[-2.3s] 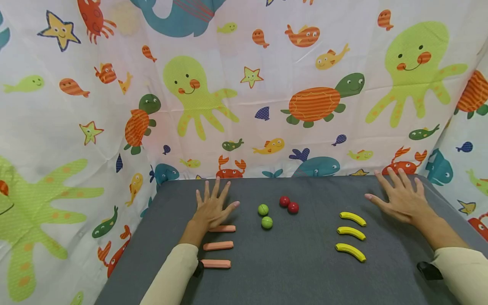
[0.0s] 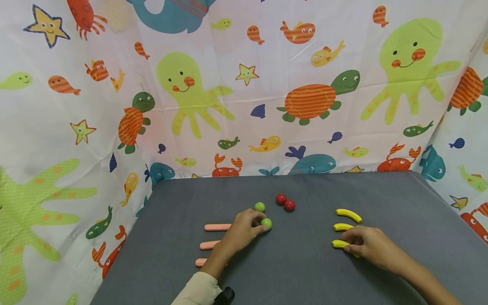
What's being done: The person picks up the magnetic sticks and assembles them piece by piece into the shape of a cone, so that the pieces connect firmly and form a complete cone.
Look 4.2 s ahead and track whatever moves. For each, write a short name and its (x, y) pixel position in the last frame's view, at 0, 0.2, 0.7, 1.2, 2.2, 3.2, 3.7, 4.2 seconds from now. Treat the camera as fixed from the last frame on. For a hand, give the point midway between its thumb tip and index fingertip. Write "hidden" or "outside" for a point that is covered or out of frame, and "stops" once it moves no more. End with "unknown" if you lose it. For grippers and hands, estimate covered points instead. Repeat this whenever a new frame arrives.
green magnetic ball: (266, 224) (266, 224) (267, 225) (274, 231) (290, 242) (292, 240) (291, 241) (296, 241)
curved yellow magnetic stick: (345, 246) (346, 246) (339, 243) (328, 241) (309, 248) (310, 251) (310, 254) (296, 259)
left hand: (269, 222) (269, 222) (272, 224) (280, 230) (295, 240) (289, 241) (292, 255) (296, 262)
right hand: (342, 244) (342, 244) (335, 242) (322, 240) (305, 245) (303, 246) (292, 237) (294, 239)

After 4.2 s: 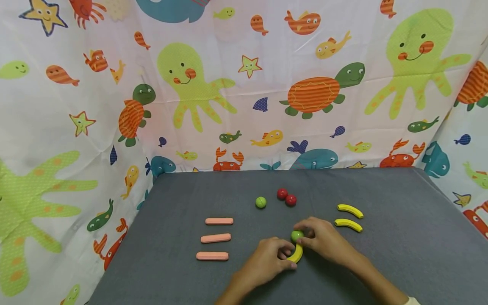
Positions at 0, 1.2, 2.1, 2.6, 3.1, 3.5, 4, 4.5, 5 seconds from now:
green magnetic ball: (297, 236) (306, 248) (306, 249) (305, 249) (305, 249) (305, 247) (305, 249) stops
curved yellow magnetic stick: (349, 223) (349, 223) (349, 223) (344, 223) (347, 226) (339, 224) (325, 229) (317, 233) (315, 232)
left hand: (297, 257) (305, 247) stops
right hand: (295, 235) (309, 240) (341, 214) (344, 220) (343, 224) (336, 222) (322, 225) (314, 227) (313, 227)

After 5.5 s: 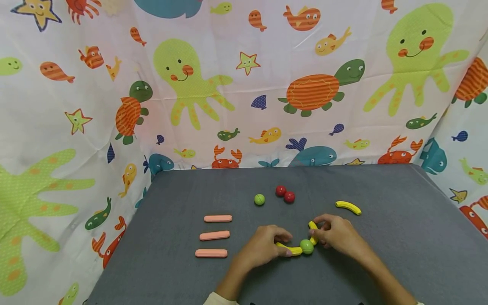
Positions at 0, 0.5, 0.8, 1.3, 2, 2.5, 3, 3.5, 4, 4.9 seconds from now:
green magnetic ball: (307, 247) (312, 249) (316, 249) (319, 248) stops
green magnetic ball: (259, 199) (259, 199) (259, 199) (259, 199) (259, 199) (259, 199) (259, 199) (260, 201) (263, 203) (279, 218)
curved yellow magnetic stick: (290, 250) (297, 259) (308, 265) (317, 267) stops
left hand: (294, 246) (292, 258) (301, 267) (311, 274) (305, 251) (283, 213) (265, 198) (266, 199) (268, 200) (283, 216)

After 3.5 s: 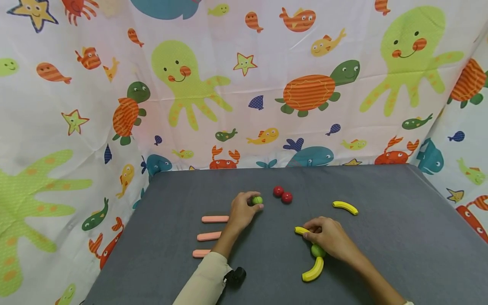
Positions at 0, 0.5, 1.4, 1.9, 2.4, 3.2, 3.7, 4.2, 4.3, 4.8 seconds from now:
green magnetic ball: (318, 250) (318, 250) (319, 249) (318, 250) (315, 252) (315, 253) (315, 253) (314, 253) (313, 253) (311, 263)
green magnetic ball: (257, 201) (260, 203) (275, 218) (281, 225) (284, 229) (287, 229) (286, 229) (286, 229) (287, 228) (301, 229)
curved yellow magnetic stick: (315, 271) (315, 271) (315, 270) (315, 271) (311, 272) (311, 274) (311, 274) (311, 272) (310, 273) (293, 267)
curved yellow magnetic stick: (306, 232) (306, 232) (307, 230) (306, 230) (305, 232) (304, 233) (307, 239) (309, 241) (309, 242) (314, 245)
left hand: (263, 200) (266, 200) (280, 216) (286, 224) (289, 227) (288, 227) (303, 254) (306, 277) (304, 278) (286, 261)
right hand: (303, 232) (304, 231) (304, 230) (303, 229) (302, 231) (300, 232) (290, 224) (283, 225) (285, 224) (296, 225)

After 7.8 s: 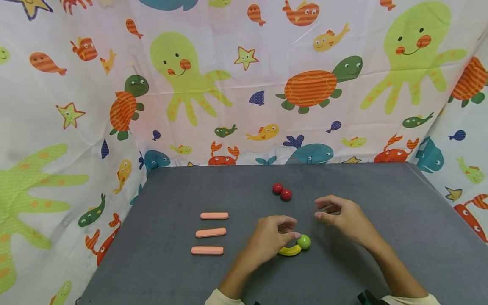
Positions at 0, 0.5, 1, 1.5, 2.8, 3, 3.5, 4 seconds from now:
curved yellow magnetic stick: (345, 204) (345, 204) (345, 204) (340, 205) (329, 215) (323, 217) (312, 222) (310, 223)
left hand: (301, 228) (306, 237) stops
right hand: (315, 208) (331, 193) (339, 195) (338, 201) (327, 210) (322, 212) (310, 216) (308, 217)

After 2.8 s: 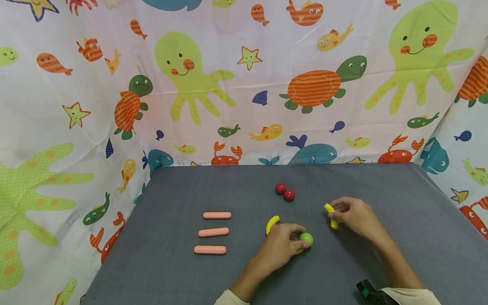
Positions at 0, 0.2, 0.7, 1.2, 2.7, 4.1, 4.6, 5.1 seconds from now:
green magnetic ball: (306, 240) (306, 240) (306, 241) (306, 241) (317, 241) (321, 242) stops
curved yellow magnetic stick: (271, 224) (271, 224) (271, 224) (271, 224) (278, 231) stops
curved yellow magnetic stick: (332, 215) (326, 218) (315, 223) stops
left hand: (309, 238) (310, 238) (310, 239) (309, 238) (282, 225) (284, 223) (279, 206) (279, 186)
right hand: (330, 211) (325, 213) (313, 216) (311, 218) stops

